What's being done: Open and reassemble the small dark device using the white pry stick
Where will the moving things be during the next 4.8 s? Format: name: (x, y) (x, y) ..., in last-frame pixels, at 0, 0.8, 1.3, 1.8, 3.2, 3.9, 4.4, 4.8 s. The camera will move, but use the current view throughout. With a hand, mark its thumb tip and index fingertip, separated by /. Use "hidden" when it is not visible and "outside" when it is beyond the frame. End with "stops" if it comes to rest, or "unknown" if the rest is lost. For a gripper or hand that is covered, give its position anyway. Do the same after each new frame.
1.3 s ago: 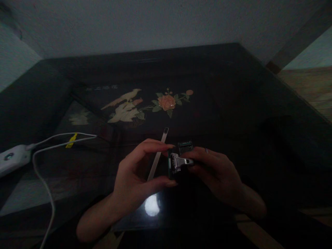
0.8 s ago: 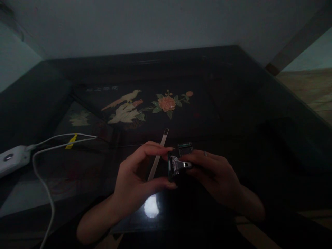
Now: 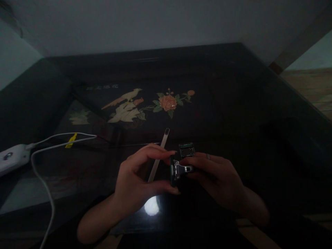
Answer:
black and silver razor: (181, 169) (181, 170) (182, 171) (182, 171) (190, 178) (190, 182) (190, 176) (188, 174)
left hand: (181, 192)/(173, 159) (182, 196)/(171, 158) (180, 197)/(171, 159) (179, 193)/(172, 157) (187, 200)/(186, 163) (185, 198)/(183, 162) (184, 198)/(184, 159) (181, 195)/(180, 156)
right hand: (187, 173)/(178, 167) (189, 172)/(180, 167) (189, 173)/(179, 168) (189, 173)/(180, 168) (193, 183)/(192, 193) (192, 188)/(189, 193) (199, 180)/(197, 192) (188, 184)/(180, 181)

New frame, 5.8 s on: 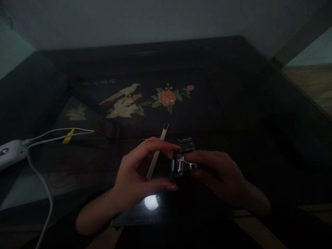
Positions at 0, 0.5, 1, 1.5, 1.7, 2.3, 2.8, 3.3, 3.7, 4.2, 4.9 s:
left hand: (180, 187)/(177, 149) (179, 187)/(177, 149) (180, 195)/(177, 153) (180, 191)/(177, 152) (180, 196)/(178, 154) (182, 195)/(178, 154) (179, 181)/(176, 145) (179, 184)/(172, 141) (181, 185)/(178, 148) (183, 194)/(180, 151) (179, 187)/(174, 148)
right hand: (186, 171)/(174, 165) (187, 172)/(176, 165) (184, 173)/(174, 166) (183, 173)/(173, 166) (184, 175)/(173, 166) (184, 174)/(173, 169) (186, 164)/(183, 164) (185, 167)/(180, 167) (186, 167)/(179, 167) (187, 171)/(181, 169) (183, 171)/(186, 166)

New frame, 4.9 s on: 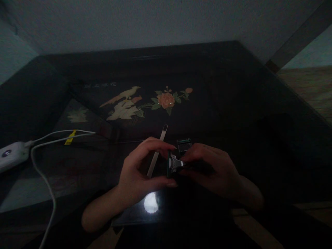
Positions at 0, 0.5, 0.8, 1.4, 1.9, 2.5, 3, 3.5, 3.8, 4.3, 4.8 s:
black and silver razor: (177, 163) (197, 141) (187, 152) (182, 152) (175, 151) (171, 156) (170, 156) (172, 158) (172, 158) (173, 159) (172, 166)
clear case of dark razor cartridges: (184, 145) (184, 145) (184, 145) (184, 145) (184, 145) (185, 146) (185, 146) (187, 148) (188, 151) (186, 153) (183, 154)
left hand: (177, 184)/(172, 148) (170, 154)/(171, 140) (170, 154)/(171, 156) (176, 164)/(175, 159) (169, 156)/(169, 157) (166, 157)/(167, 159) (167, 156)/(167, 158) (169, 158)/(170, 158) (169, 158)/(170, 158) (169, 156)/(171, 158) (174, 156)/(176, 163)
right hand: (181, 170)/(184, 165) (191, 145)/(190, 136) (181, 157)/(181, 147) (176, 160)/(182, 155) (180, 155)/(182, 140) (186, 150)/(182, 138) (185, 151)/(182, 134) (188, 157)/(185, 142) (188, 159)/(186, 146) (185, 163)/(182, 143) (181, 174)/(179, 139)

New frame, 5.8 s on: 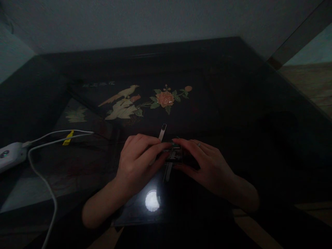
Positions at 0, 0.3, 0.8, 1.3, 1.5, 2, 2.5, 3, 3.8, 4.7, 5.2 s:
clear case of dark razor cartridges: (175, 153) (175, 152) (174, 156) (175, 157) (174, 157) (174, 151) (174, 147) (177, 143) (183, 149) (177, 152) (177, 153)
left hand: (165, 151)/(169, 146) (165, 151)/(170, 145) (167, 151)/(168, 149) (168, 152)/(170, 151) (166, 153)/(170, 151) (168, 147)/(172, 137) (171, 154)/(167, 135) (172, 156)/(168, 136) (177, 173)/(177, 147) (176, 164)/(177, 142) (177, 165)/(175, 141)
right hand: (174, 163)/(171, 143) (174, 164)/(173, 143) (173, 167)/(170, 147) (173, 167)/(169, 147) (173, 167)/(170, 147) (175, 163)/(174, 140) (176, 163)/(175, 140) (178, 158)/(182, 136) (186, 160)/(183, 127) (176, 169)/(181, 143) (176, 170)/(181, 143)

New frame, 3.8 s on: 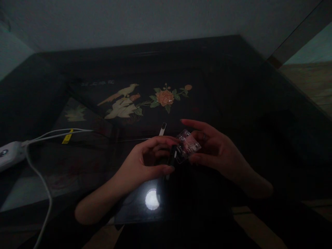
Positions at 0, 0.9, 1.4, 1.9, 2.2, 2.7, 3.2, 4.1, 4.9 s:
clear case of dark razor cartridges: (183, 147) (176, 150) (176, 151) (175, 152) (174, 155) (174, 156) (175, 154) (180, 147) (177, 145)
left hand: (177, 171)/(177, 146) (176, 163)/(177, 140) (177, 163)/(175, 139) (180, 161)/(176, 150) (179, 158)/(179, 153) (179, 161)/(177, 157) (175, 153)/(177, 152) (178, 161)/(175, 131) (172, 156)/(170, 132)
right hand: (186, 159)/(183, 125) (176, 167)/(181, 142) (176, 169)/(181, 142) (175, 170)/(178, 145) (175, 171)/(174, 148) (175, 174)/(173, 148) (177, 170)/(172, 144) (189, 142)/(182, 137) (178, 156)/(174, 132)

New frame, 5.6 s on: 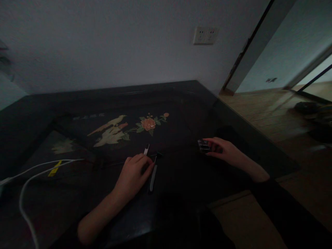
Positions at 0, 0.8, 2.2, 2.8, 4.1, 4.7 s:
black and silver razor: (154, 172) (156, 169) (203, 155) stops
clear case of dark razor cartridges: (204, 145) (206, 151) stops
white toothbrush-like stick: (146, 151) (146, 151) (146, 151) (141, 167) (189, 160) (190, 161)
left hand: (152, 163)/(152, 167) (158, 167)/(153, 173) (198, 150)/(192, 156) (141, 169)/(136, 177) (189, 155)/(185, 163) (190, 156)/(184, 163)
right hand: (206, 153)/(202, 141) (209, 158)/(203, 145) (209, 158)/(205, 144) (215, 148)/(216, 152) (202, 164)/(203, 165) (202, 164)/(205, 167)

